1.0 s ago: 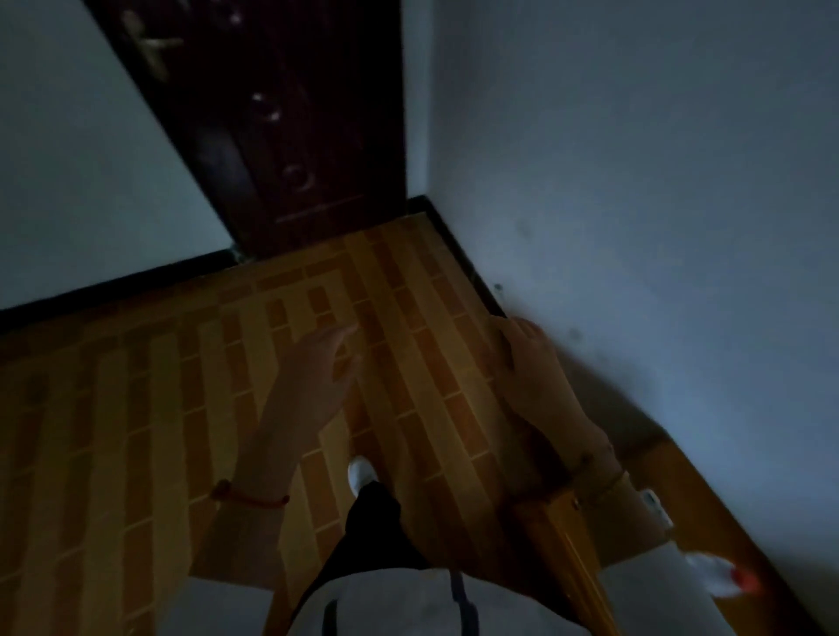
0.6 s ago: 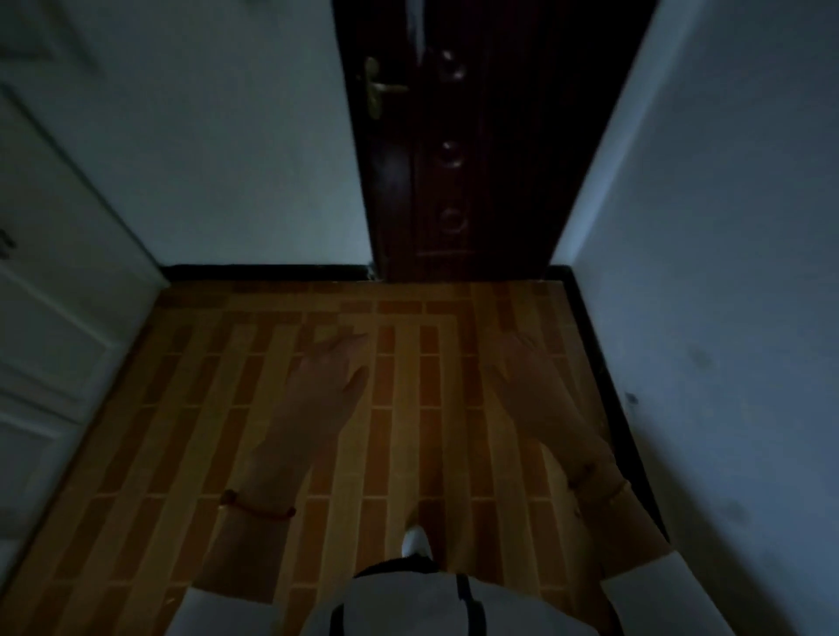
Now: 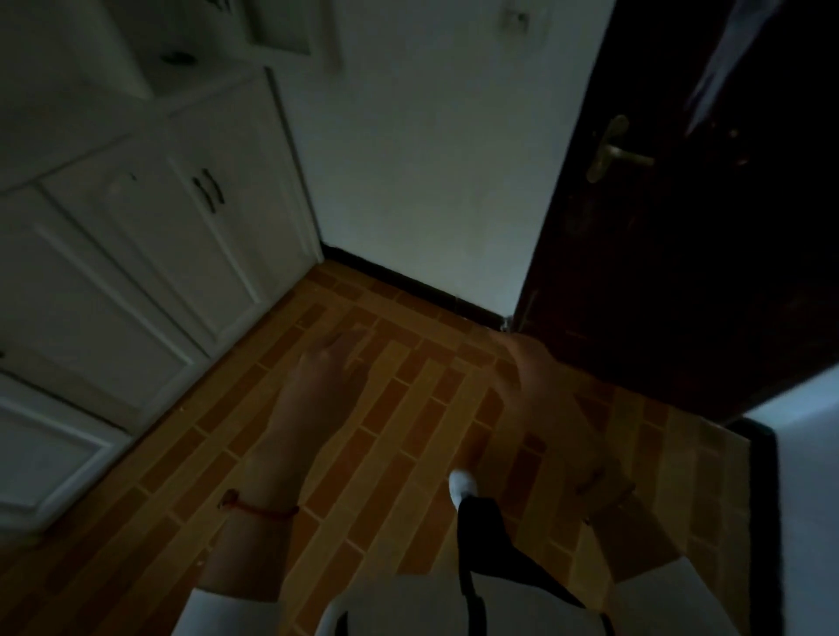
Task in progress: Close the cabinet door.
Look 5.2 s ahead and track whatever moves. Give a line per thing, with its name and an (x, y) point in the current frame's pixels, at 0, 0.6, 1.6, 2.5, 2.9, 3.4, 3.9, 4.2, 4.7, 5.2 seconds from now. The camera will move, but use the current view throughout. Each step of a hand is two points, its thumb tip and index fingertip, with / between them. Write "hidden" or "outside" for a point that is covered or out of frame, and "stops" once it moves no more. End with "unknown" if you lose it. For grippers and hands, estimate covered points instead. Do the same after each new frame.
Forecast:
white cabinet door with glass panel: (282, 29) (282, 29) (282, 29) (282, 29) outside outside outside outside outside outside
left hand: (366, 360)/(367, 323) (337, 211)/(325, 192) (260, 73)/(250, 58) outside outside outside outside outside outside outside
right hand: (486, 366)/(491, 334) (413, 186)/(408, 169) (311, 75)/(308, 63) outside outside outside outside outside outside outside

